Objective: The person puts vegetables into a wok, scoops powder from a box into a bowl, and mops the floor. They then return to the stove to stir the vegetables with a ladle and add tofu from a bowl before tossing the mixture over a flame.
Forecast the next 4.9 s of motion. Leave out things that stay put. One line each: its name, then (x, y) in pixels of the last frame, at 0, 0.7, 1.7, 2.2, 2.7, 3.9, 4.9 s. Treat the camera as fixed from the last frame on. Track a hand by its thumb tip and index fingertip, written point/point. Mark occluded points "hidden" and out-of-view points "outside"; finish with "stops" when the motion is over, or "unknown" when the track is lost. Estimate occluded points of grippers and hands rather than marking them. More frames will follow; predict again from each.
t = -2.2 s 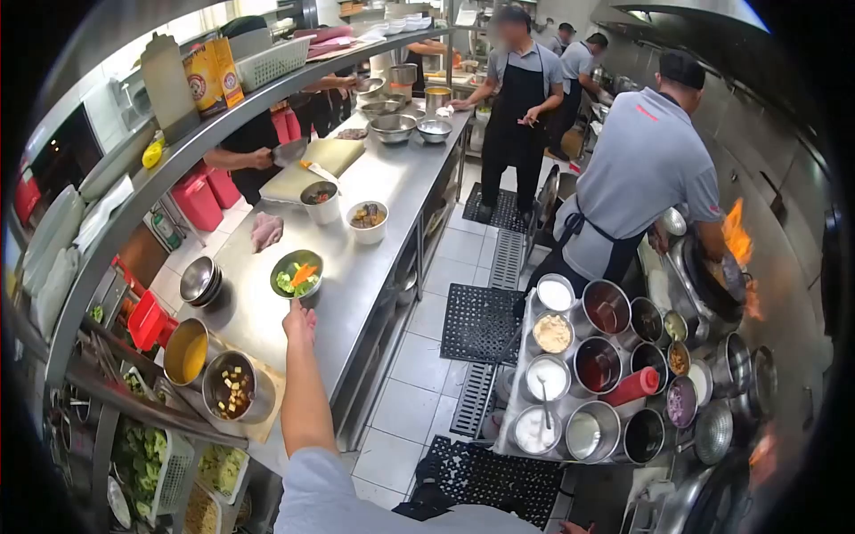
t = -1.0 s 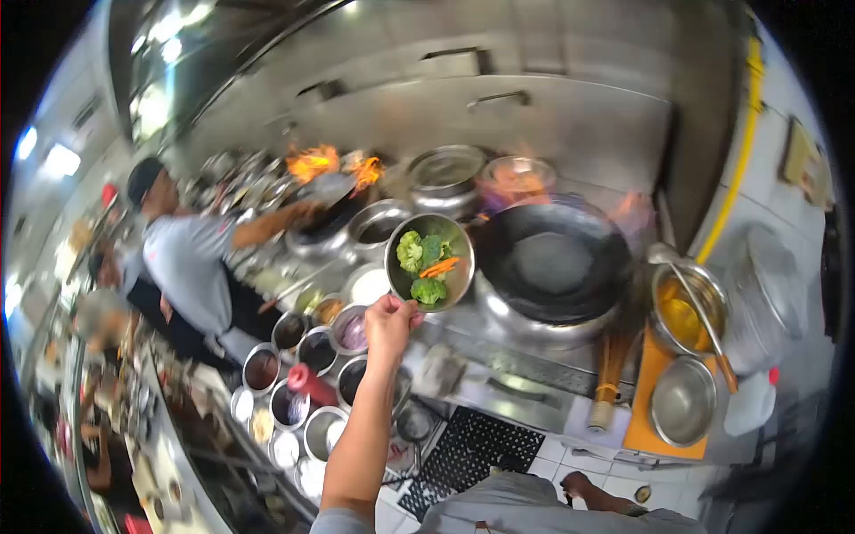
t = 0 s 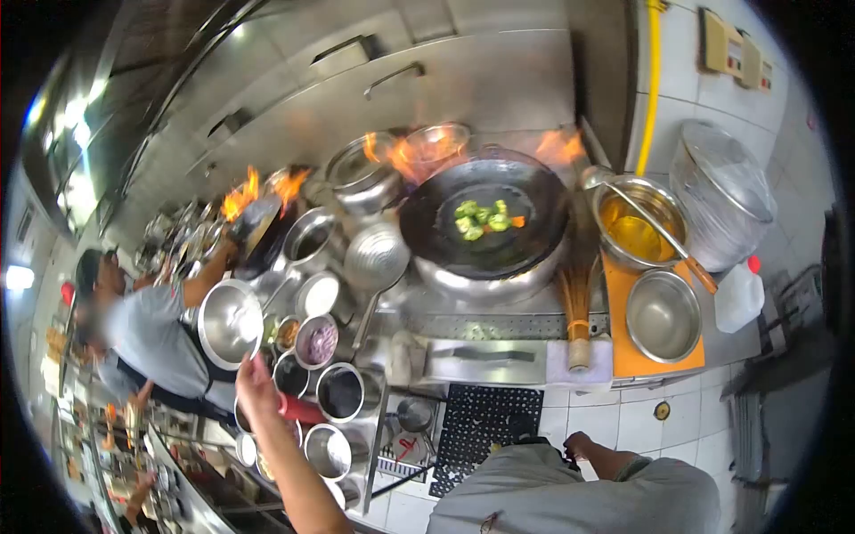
small steel bowl: (230, 323) outside stops
left hand: (247, 363)/(251, 358) outside unknown
right hand: (562, 460)/(563, 456) (482, 455)/(487, 458) (381, 509)/(381, 508) unknown

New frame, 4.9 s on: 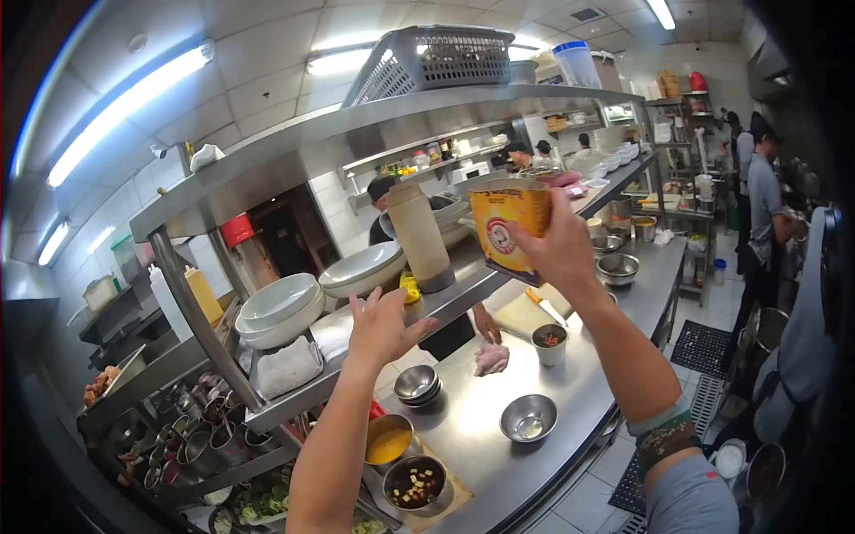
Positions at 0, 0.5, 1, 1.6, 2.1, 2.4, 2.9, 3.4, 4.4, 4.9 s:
orange baking soda box: (512, 230) outside outside hidden hidden hidden hidden hidden (477, 221) (461, 227)
left hand: (435, 325)/(405, 296) (456, 521)/(474, 469) outside unknown
right hand: (512, 226)/(541, 206) outside/(570, 521) outside unknown

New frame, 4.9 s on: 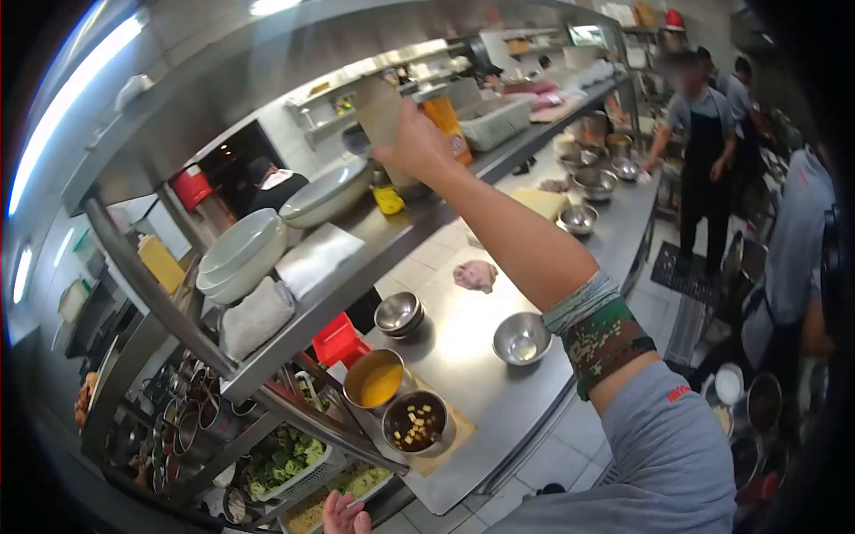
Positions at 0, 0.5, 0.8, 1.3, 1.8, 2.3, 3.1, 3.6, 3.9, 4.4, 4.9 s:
large translucent squeeze bottle: (386, 131) (666, 271) (635, 377) (604, 329) hidden hidden hidden hidden hidden hidden hidden
left hand: (361, 513)/(335, 493) (498, 466)/(492, 439) (538, 432)/(536, 407) (528, 433)/(523, 407) (521, 442)/(517, 414) (526, 437)/(527, 413) (365, 373)/(330, 326) (392, 300)/(361, 261) (391, 303)/(359, 260) (385, 299)/(356, 260) (391, 202)/(364, 176)
right hand: (382, 154)/(415, 104) (649, 290)/(680, 260) (626, 393)/(649, 382) (599, 345)/(617, 331) (586, 335)/(602, 327) (516, 517)/(520, 516) (557, 526)/(557, 523) (392, 210)/(394, 193) (416, 193)/(411, 181) (541, 182)/(532, 152) (560, 495)/(558, 488)

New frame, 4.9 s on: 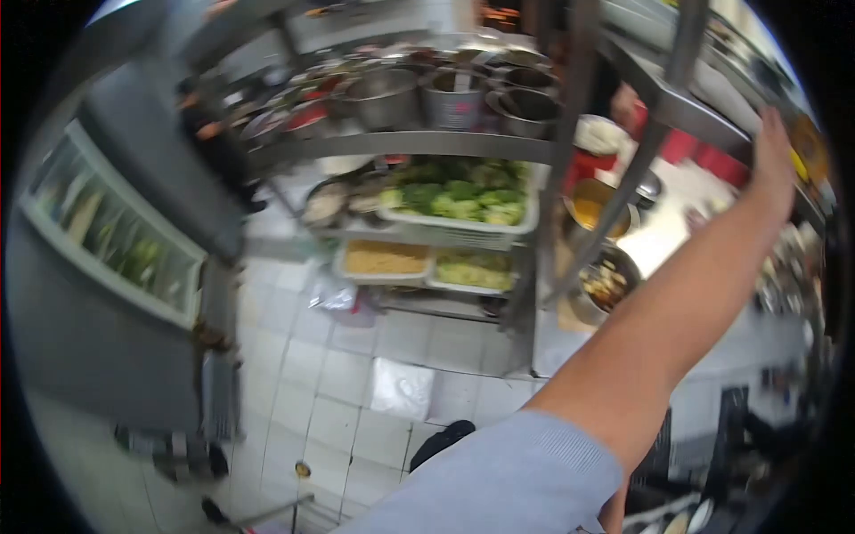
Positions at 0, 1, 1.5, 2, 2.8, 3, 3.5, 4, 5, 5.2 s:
white paper napkin: (758, 125) (769, 146) (757, 130) (741, 84) (613, 521) outside hidden outside (391, 411) (416, 429)
left hand: (782, 153)/(781, 117) (772, 133)/(764, 115) (757, 123)/(751, 117) (726, 64)/(719, 57) (681, 484)/(681, 480) outside unknown
right hand: (606, 450)/(607, 442) outside outside outside outside outside outside outside outside outside

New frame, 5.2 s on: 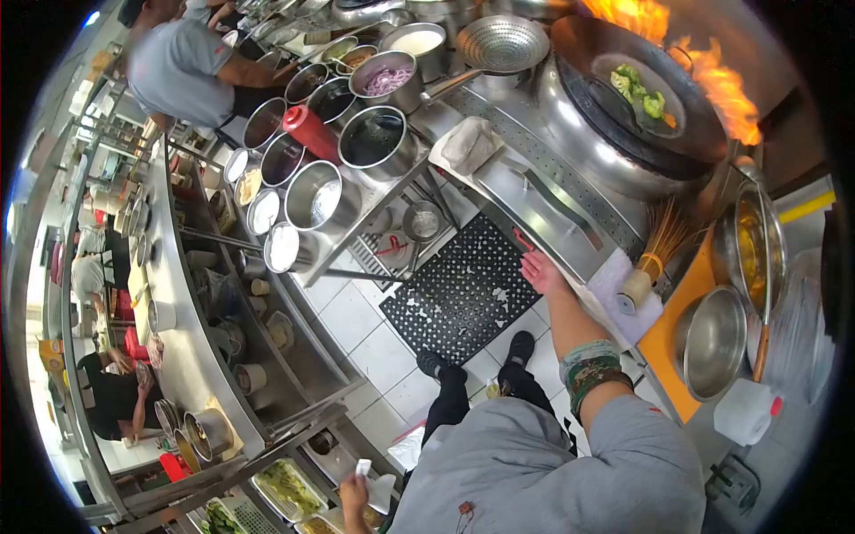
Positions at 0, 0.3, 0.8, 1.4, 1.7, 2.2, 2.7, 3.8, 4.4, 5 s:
white paper napkin: (373, 483) (372, 469) (365, 460) (356, 448) (352, 442) (313, 425) (293, 379) hidden hidden (143, 442)
left hand: (362, 476)/(362, 479) (359, 461)/(359, 463) (388, 445)/(386, 448) (385, 448)/(382, 449) (344, 445)/(339, 434) (318, 446)/(291, 430) (155, 506)/(139, 504) unknown
right hand: (535, 252)/(530, 251) (519, 261)/(510, 254) (616, 85)/(617, 90) (597, 90)/(605, 85) (356, 362)/(337, 337) (312, 408)/(311, 416) (293, 383)/(288, 379) unknown

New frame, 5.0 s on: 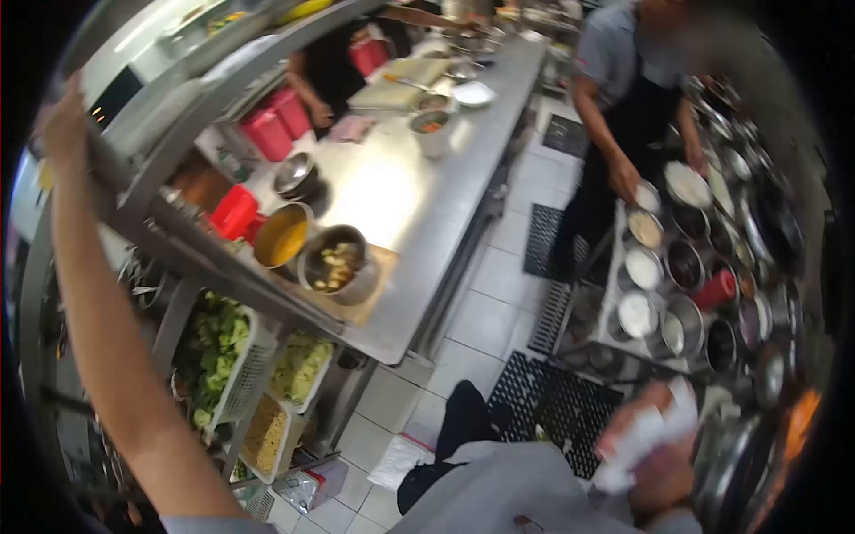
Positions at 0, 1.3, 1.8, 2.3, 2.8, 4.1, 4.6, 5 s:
white paper napkin: (648, 435) outside (591, 508) (511, 422) (520, 400) hidden hidden hidden
right hand: (669, 480)/(648, 476) outside (602, 476)/(585, 486) (515, 408)/(510, 421) (525, 393)/(519, 403) unknown

